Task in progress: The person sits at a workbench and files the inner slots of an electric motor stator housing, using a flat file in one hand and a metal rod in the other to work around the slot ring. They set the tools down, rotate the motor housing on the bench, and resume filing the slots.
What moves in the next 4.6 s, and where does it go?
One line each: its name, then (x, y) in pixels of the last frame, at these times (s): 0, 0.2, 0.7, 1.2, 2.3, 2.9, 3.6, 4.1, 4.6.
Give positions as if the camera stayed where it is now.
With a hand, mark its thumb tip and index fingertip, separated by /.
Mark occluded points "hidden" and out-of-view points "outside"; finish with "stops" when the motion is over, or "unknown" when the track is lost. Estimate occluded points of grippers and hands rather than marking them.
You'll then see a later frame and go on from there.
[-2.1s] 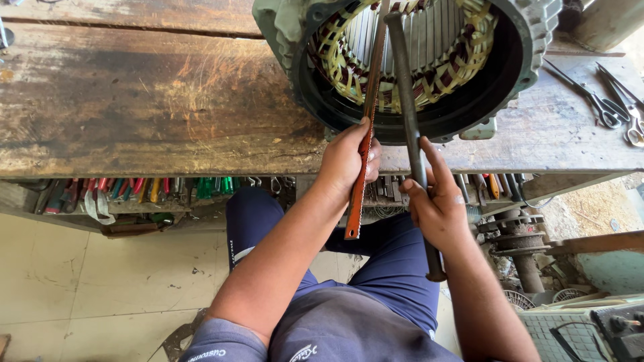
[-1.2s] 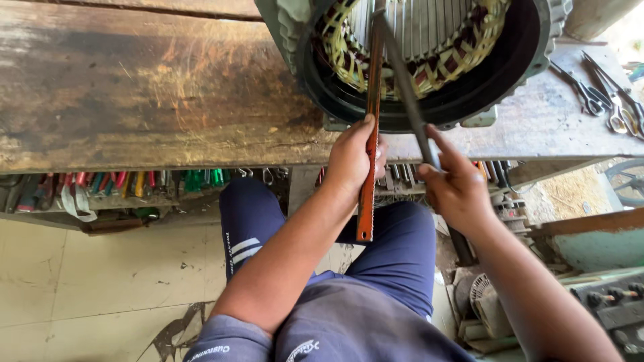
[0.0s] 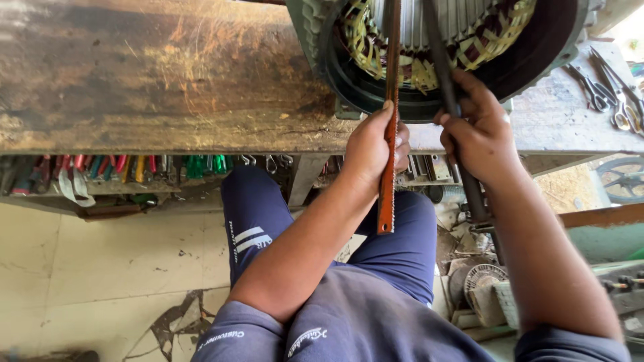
orange hacksaw blade: (391, 101) (393, 104) (392, 107) (394, 105) (397, 104) (394, 106) (394, 99) (395, 106) (395, 114)
dark metal rod: (451, 103) (449, 95) (437, 99) (441, 97) (445, 81) (440, 91) (443, 108) (453, 118) (448, 134)
left hand: (387, 102)/(394, 123) (390, 108)/(397, 126) (389, 112)/(397, 130) (392, 112)/(399, 129) (395, 109)/(403, 126) (390, 111)/(398, 132) (391, 104)/(399, 123) (390, 116)/(397, 140) (390, 120)/(398, 143)
right hand: (445, 115)/(457, 70) (440, 112)/(458, 63) (429, 110)/(438, 63) (431, 114)/(443, 71) (440, 105)/(447, 64) (437, 110)/(445, 67) (437, 130)/(442, 86) (451, 143)/(466, 98) (445, 166)/(452, 124)

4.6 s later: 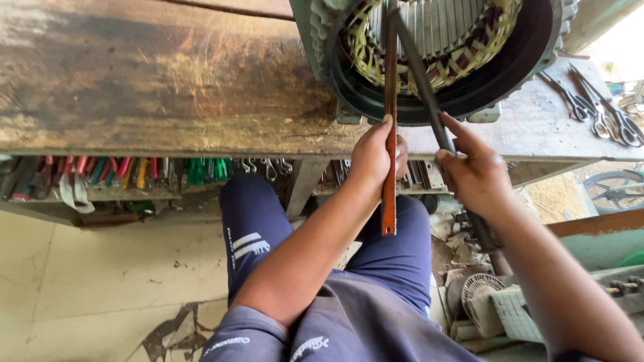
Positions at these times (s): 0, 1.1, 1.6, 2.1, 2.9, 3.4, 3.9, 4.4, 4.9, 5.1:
orange hacksaw blade: (390, 111) (402, 103) (396, 105) (399, 100) (399, 101) (400, 106) (404, 101) (399, 109) (399, 115) (400, 118)
dark metal rod: (439, 129) (445, 120) (444, 102) (443, 98) (444, 89) (450, 96) (447, 108) (453, 102) (448, 116) (448, 120)
left hand: (386, 116)/(394, 137) (400, 110)/(407, 127) (391, 112)/(398, 131) (394, 108)/(401, 128) (397, 103)/(401, 124) (396, 112)/(400, 132) (402, 102)/(407, 124) (396, 110)/(402, 130) (395, 117)/(403, 140) (395, 122)/(403, 142)
right hand: (437, 158)/(442, 120) (440, 147)/(456, 109) (440, 132)/(447, 98) (442, 121)/(455, 86) (443, 108)/(446, 79) (452, 115)/(461, 80) (446, 126)/(452, 93) (453, 117)/(458, 84) (450, 131)/(452, 98) (451, 131)/(453, 95)

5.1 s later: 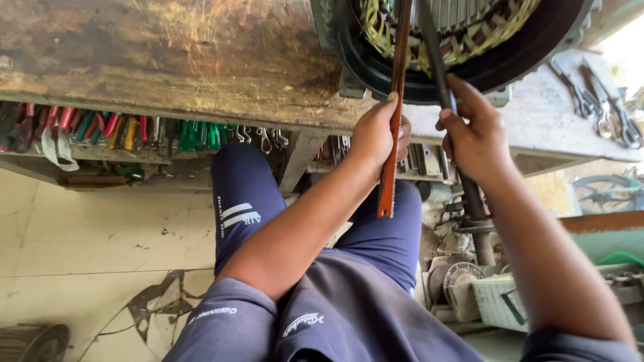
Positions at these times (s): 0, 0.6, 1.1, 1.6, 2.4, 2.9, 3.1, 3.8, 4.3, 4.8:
orange hacksaw blade: (396, 93) (397, 94) (411, 95) (414, 77) (410, 75) (414, 75) (413, 78) (414, 75) (414, 76) (414, 89)
dark metal rod: (445, 99) (474, 102) (463, 135) (459, 137) (456, 116) (463, 95) (458, 94) (463, 85) (462, 86) (461, 98)
left hand: (390, 96)/(397, 118) (392, 100)/(399, 126) (411, 97)/(413, 116) (411, 78)/(414, 106) (407, 81)/(411, 101) (412, 81)/(417, 98) (411, 80)/(415, 99) (412, 80)/(420, 95) (412, 82)/(417, 98) (410, 91)/(417, 111)
right hand: (446, 110)/(453, 73) (477, 131)/(486, 92) (461, 178)/(474, 136) (458, 178)/(470, 139) (452, 159)/(469, 122) (459, 139)/(476, 103) (455, 139)/(471, 102) (461, 128)/(477, 93) (460, 127)/(470, 91) (463, 120)/(471, 83)

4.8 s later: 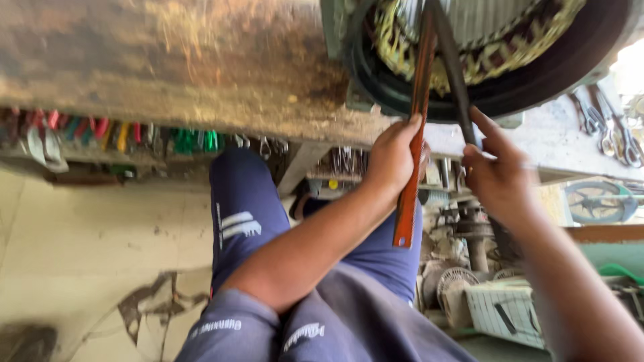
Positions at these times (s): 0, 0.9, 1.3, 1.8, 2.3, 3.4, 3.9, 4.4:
orange hacksaw blade: (419, 114) (418, 106) (422, 104) (423, 105) (422, 104) (422, 106) (423, 99) (420, 107)
dark metal rod: (467, 126) (477, 113) (472, 100) (476, 85) (474, 92) (487, 94) (483, 95) (472, 105)
left hand: (414, 115)/(420, 137) (415, 115)/(420, 135) (420, 113)/(426, 132) (419, 114)/(428, 131) (423, 112)/(431, 130) (419, 116)/(428, 134) (419, 107)/(426, 126) (415, 113)/(424, 130)
right hand: (468, 149)/(478, 111) (476, 134)/(485, 100) (470, 121)/(481, 85) (475, 109)/(484, 73) (473, 103)/(482, 67) (485, 106)/(495, 70) (472, 116)/(491, 72) (469, 121)/(487, 78)

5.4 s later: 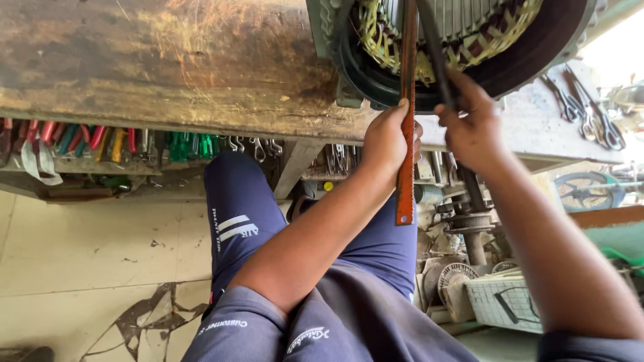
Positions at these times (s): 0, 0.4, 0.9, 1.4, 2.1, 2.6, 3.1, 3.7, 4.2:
orange hacksaw blade: (408, 96) (407, 98) (401, 137) (191, 173) (71, 9) (87, 4) outside stops
dark metal rod: (446, 93) (446, 96) (480, 162) (350, 192) outside (174, 79) (174, 79) hidden hidden
green motor stator housing: (453, 22) (453, 22) (453, 22) (453, 22) (453, 22) (453, 22) (453, 22) (429, 35) (402, 19)
left hand: (402, 101)/(409, 120) (401, 106)/(410, 127) (400, 149)/(400, 167) (208, 200)/(211, 198) (87, 14)/(51, 4) outside (603, 32)/outside (509, 27)/outside outside
right hand: (447, 103)/(462, 62) (449, 111)/(465, 72) (478, 203)/(489, 160) (359, 231)/(357, 186) (154, 10)/outside (237, 121)/(236, 87) (454, 130)/(500, 115) (486, 91)/(490, 81) (487, 96)/(494, 84)

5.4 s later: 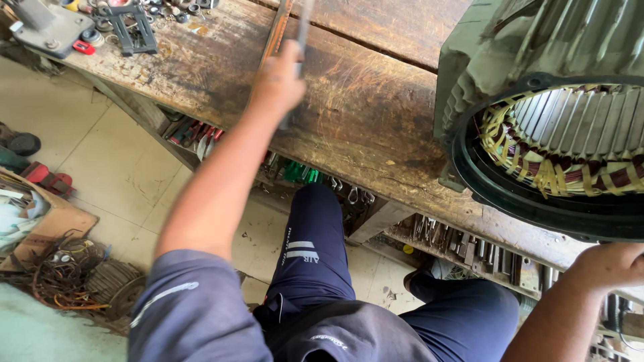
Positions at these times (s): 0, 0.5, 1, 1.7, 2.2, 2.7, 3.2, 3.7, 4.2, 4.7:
dark metal rod: (298, 55) (255, 58) (260, 62) (290, 29) hidden hidden hidden hidden hidden hidden
green motor stator housing: (558, 116) (558, 116) (558, 116) (558, 116) (503, 90) (467, 94) (471, 98) (474, 95) (446, 99) (431, 90)
left hand: (298, 76)/(298, 49) (253, 79)/(251, 57) (275, 88)/(262, 68) (321, 88)/(306, 45) unknown

